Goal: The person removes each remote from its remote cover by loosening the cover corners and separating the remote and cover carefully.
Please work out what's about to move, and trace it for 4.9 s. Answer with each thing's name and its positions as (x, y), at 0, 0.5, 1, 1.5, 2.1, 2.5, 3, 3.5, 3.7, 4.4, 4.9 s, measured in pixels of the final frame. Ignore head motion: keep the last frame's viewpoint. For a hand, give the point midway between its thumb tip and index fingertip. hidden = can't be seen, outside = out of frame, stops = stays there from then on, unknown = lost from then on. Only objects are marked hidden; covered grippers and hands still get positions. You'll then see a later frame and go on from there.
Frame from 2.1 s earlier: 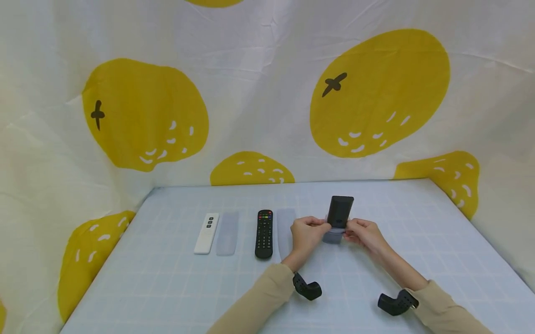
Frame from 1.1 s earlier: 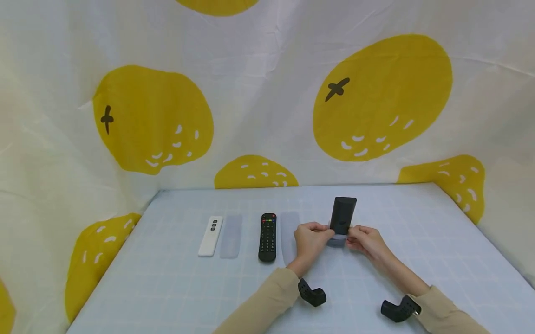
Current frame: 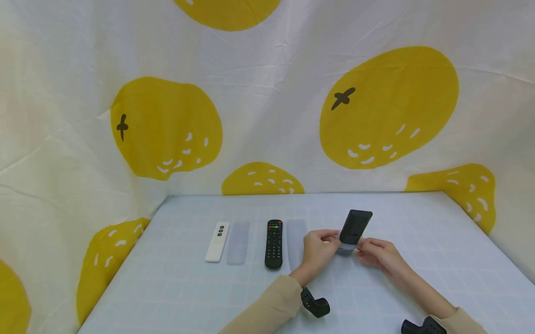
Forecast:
long black remote with white label: (353, 232) (349, 228) (348, 229) (351, 227) (358, 231) (354, 230) (350, 228) (350, 238) (354, 243) (351, 223) (350, 222)
right hand: (359, 248) (357, 244) (356, 243) (360, 239) (364, 241) (361, 239) (359, 239) (357, 244) (360, 245) (359, 240) (358, 237)

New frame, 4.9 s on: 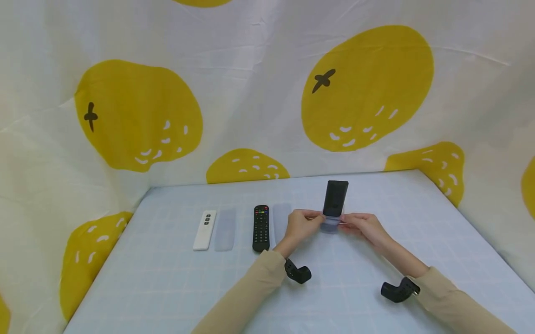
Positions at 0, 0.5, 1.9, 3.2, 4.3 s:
long black remote with white label: (334, 205) (333, 208) (330, 203) (336, 234) (334, 237)
right hand: (341, 219) (340, 220) (339, 216) (338, 226) (337, 203)

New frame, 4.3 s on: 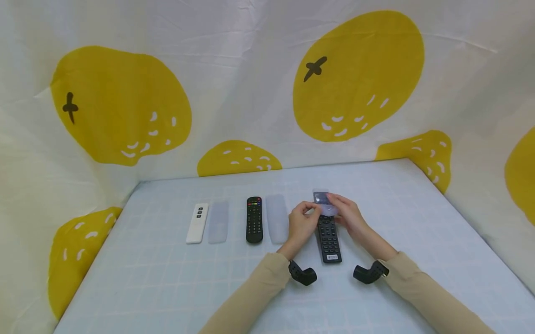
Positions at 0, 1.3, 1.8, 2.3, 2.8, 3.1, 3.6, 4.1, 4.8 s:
long black remote with white label: (327, 227) (326, 220) (328, 217) (326, 213) (324, 215) (326, 214) (324, 216) (322, 213) (319, 215)
translucent silicone remote cover: (325, 204) (325, 199) (327, 196) (327, 192) (327, 195) (327, 193) (326, 194) (322, 191) (319, 193)
right hand: (329, 194) (329, 183) (329, 176) (317, 176) (319, 177) (320, 174) (319, 176) (323, 174) (312, 178)

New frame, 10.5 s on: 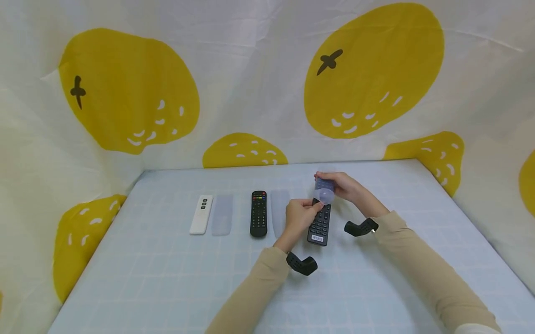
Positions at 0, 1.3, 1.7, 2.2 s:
long black remote with white label: (321, 212) (320, 206) (323, 206) (331, 217)
left hand: (321, 204) (319, 200) (321, 199) (330, 211)
right hand: (317, 176) (327, 176) (330, 175) (335, 167)

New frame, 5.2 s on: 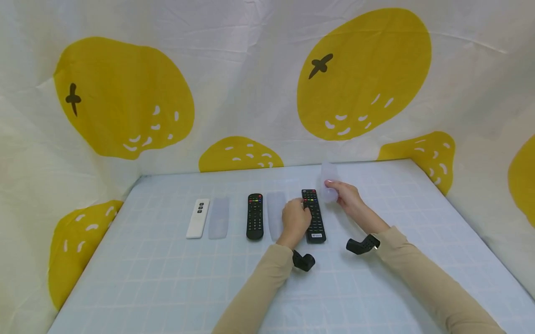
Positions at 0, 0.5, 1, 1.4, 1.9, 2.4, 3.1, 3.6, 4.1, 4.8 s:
translucent silicone remote cover: (329, 182) (329, 183) (328, 184) (328, 188) (329, 188) (330, 188) (332, 189) (340, 196) (346, 212) (348, 214)
left hand: (305, 204) (315, 198) (319, 201) (318, 203) (319, 198) (317, 199) (324, 204) (334, 217) (347, 228) (352, 237)
right hand: (327, 183) (329, 183) (327, 181) (330, 178) (332, 175) (332, 178) (334, 175) (340, 187) (342, 202) (347, 204)

